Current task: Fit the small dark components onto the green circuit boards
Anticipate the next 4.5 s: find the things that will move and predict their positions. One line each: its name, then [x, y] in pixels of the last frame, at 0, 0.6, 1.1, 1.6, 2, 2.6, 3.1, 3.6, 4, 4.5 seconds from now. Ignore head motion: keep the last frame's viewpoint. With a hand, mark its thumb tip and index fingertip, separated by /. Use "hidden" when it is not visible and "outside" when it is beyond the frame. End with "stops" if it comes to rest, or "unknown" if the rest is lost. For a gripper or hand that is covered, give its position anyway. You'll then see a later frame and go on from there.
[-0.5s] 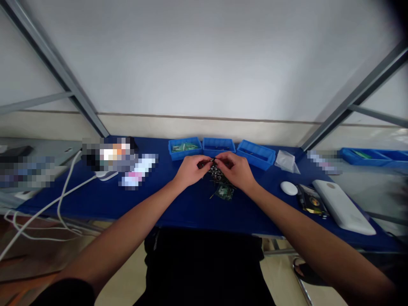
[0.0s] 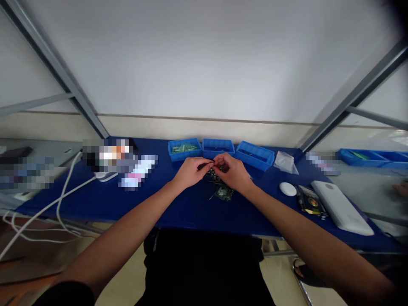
small green circuit board: [213, 163] [212, 162] [211, 160] [211, 163] [216, 157] [224, 149] hidden hidden hidden hidden
left hand: [213, 165]/[216, 165] [212, 164]/[215, 169] [210, 162]/[214, 160] [210, 166]/[215, 164] [209, 162]/[211, 153] [210, 168]/[212, 163] stops
right hand: [215, 167]/[213, 162] [215, 165]/[212, 163] [214, 165]/[211, 162] [213, 166]/[215, 164] [220, 162]/[213, 156] [226, 151]/[222, 151] [221, 157]/[219, 154] [219, 205]/[211, 178] [214, 183]/[211, 181] [218, 173]/[215, 174]

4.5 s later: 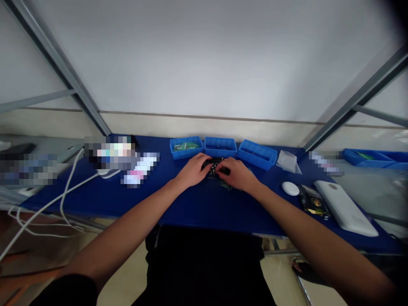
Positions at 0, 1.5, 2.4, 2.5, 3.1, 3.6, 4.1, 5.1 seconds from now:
small green circuit board: [217, 172] [217, 158] [216, 160] [216, 160] [218, 157] [217, 162] [216, 162] [230, 148]
left hand: [211, 165]/[214, 160] [215, 163]/[219, 162] [215, 164]/[217, 161] [215, 165]/[217, 160] [214, 163]/[213, 150] [217, 163]/[220, 163] [214, 164]/[219, 162] [215, 170]/[216, 164]
right hand: [220, 172]/[217, 173] [221, 161]/[216, 158] [218, 164]/[216, 163] [218, 164]/[218, 162] [221, 163]/[216, 156] [218, 164]/[217, 164] [217, 164]/[219, 163] [234, 150]/[229, 149]

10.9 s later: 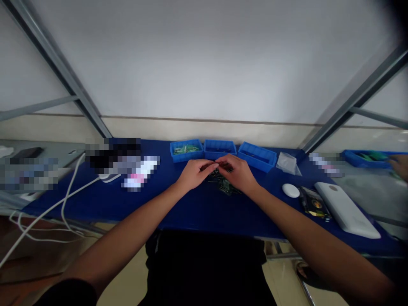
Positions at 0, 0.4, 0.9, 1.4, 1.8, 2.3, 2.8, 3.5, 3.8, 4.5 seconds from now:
small green circuit board: [216, 163] [215, 165] [218, 162] [232, 149] [229, 152] hidden hidden hidden hidden hidden
right hand: [219, 166]/[216, 164] [217, 167]/[217, 166] [219, 165]/[222, 164] [233, 151]/[231, 150] [233, 153]/[229, 152] [226, 165]/[226, 164] [228, 167]/[225, 168] [223, 163]/[220, 159] [220, 165]/[217, 160] [219, 167]/[215, 162]

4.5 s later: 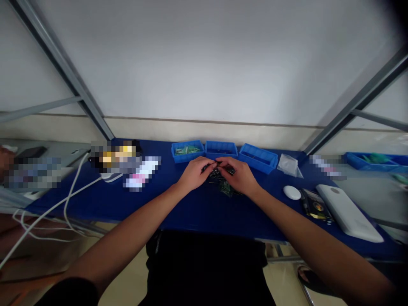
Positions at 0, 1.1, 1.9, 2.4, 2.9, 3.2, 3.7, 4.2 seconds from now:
left hand: [215, 166]/[218, 166] [214, 162]/[214, 160] [213, 166]/[213, 154] [215, 168]/[218, 157] [219, 171]/[219, 157] [217, 169]/[222, 163] [216, 165]/[220, 160] [212, 164]/[213, 162]

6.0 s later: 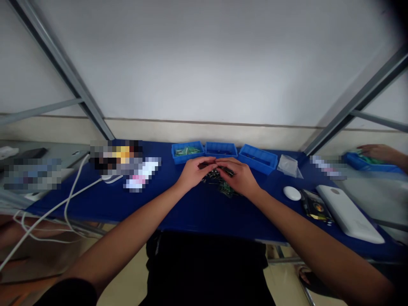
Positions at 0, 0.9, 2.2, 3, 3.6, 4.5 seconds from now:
left hand: [216, 166]/[216, 160] [214, 167]/[216, 165] [212, 165]/[209, 164] [218, 169]/[220, 163] [214, 166]/[211, 164] [217, 168]/[218, 162]

